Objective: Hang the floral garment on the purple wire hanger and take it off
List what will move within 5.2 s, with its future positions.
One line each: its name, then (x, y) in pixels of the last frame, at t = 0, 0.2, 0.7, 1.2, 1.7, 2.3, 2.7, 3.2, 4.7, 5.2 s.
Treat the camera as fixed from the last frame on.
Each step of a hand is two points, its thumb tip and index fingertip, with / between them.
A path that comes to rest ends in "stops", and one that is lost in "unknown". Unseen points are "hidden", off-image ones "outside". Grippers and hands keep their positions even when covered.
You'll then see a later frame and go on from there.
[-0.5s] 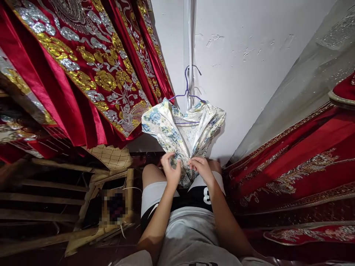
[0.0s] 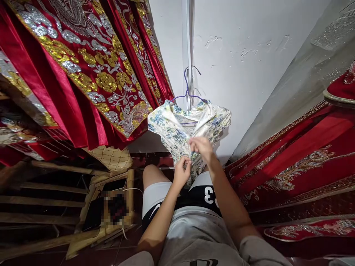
white floral garment: (186, 137) (186, 138) (187, 140) (187, 136) (191, 150) (192, 156) (183, 149) (185, 149) (193, 133) (143, 176)
purple wire hanger: (187, 107) (187, 107) (187, 107) (187, 107) (187, 107) (187, 107) (187, 107) (187, 107) (186, 95) (148, 148)
left hand: (191, 162)/(190, 165) (191, 164)/(190, 168) (187, 111)/(187, 109) unknown
right hand: (189, 138)/(188, 143) (189, 111)/(188, 117) (189, 110)/(189, 119) (185, 148)/(185, 154) (189, 151)/(189, 158) (195, 134)/(193, 129) (203, 125)/(202, 128) (203, 126)/(205, 130) (259, 96)/(227, 101) (184, 157)/(179, 124)

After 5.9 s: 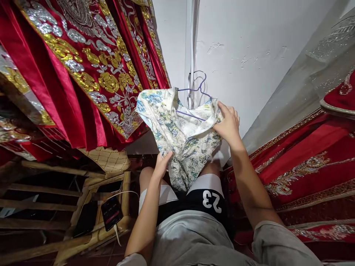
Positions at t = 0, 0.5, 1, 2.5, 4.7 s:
white floral garment: (180, 137) (187, 141) (184, 142) (189, 137) (198, 158)
left hand: (170, 151)/(170, 148) (181, 161)/(176, 154) (191, 167)/(187, 158) (196, 168)/(195, 173) (212, 165)/(212, 170)
right hand: (212, 121)/(217, 104) (194, 146)/(200, 121) (196, 156)/(204, 166) (202, 141)/(200, 149) (199, 149)/(196, 160)

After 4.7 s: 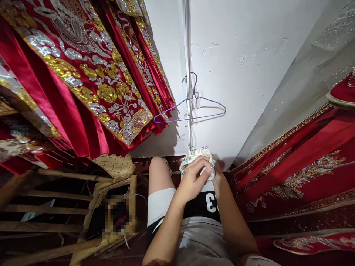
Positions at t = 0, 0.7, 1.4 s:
white floral garment: (199, 161) (197, 156) (190, 154)
right hand: (200, 151)/(198, 163) (204, 132)/(203, 130) (208, 133)/(203, 130)

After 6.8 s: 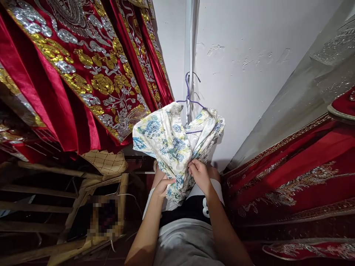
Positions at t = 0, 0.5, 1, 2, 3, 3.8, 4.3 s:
white floral garment: (176, 148) (185, 143) (188, 142) (180, 136) (194, 177) (188, 159) (185, 156)
left hand: (176, 179)/(175, 165) (177, 168)/(173, 163) (193, 169)/(190, 175) (135, 111)/(137, 113) (196, 150)/(197, 138) (178, 158)/(175, 156) (151, 140)/(152, 141)
right hand: (189, 163)/(190, 169) (191, 166)/(193, 174) (191, 129)/(189, 135) (186, 144)/(187, 150) (195, 152)/(190, 152) (194, 131)/(188, 117) (207, 131)/(203, 131)

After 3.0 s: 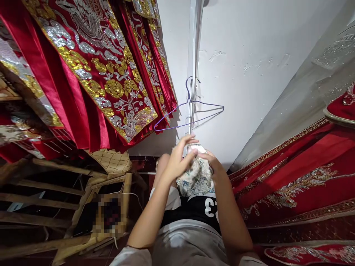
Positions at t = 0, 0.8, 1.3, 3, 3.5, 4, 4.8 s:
white floral garment: (196, 176) (190, 160) (186, 156) (200, 132) (142, 185) (184, 140) (181, 141)
purple wire hanger: (190, 113) (190, 113) (190, 113) (190, 98) (143, 155) (199, 104) (197, 114)
left hand: (198, 150)/(199, 139) (181, 158)/(177, 156) (155, 141)/(155, 141) (162, 105)/(157, 116) (162, 113)/(164, 121) (157, 133)/(171, 135) (182, 171)/(177, 160)
right hand: (197, 152)/(191, 152) (196, 132)/(190, 119) (209, 133)/(205, 132) (246, 93)/(225, 96) (184, 158)/(176, 127) (217, 125)/(227, 109) (185, 161)/(187, 169)

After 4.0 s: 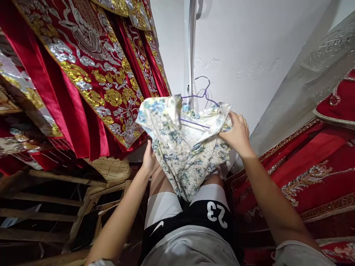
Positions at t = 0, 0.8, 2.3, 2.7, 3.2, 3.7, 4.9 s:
white floral garment: (184, 144) (180, 145) (191, 147) (196, 141) (193, 149) (194, 181) (187, 153)
purple wire hanger: (197, 109) (195, 119) stops
left hand: (157, 139)/(171, 140) (183, 175)/(178, 164) (188, 142)/(189, 133) (165, 110)/(167, 113) (163, 153)/(164, 153) (200, 164)/(202, 160) (156, 134)/(158, 135)
right hand: (215, 128)/(225, 112) (186, 165)/(188, 173) (199, 125)/(198, 133) (195, 141)/(197, 147) (196, 164)/(199, 171) (199, 151)/(185, 162) (211, 135)/(217, 141)

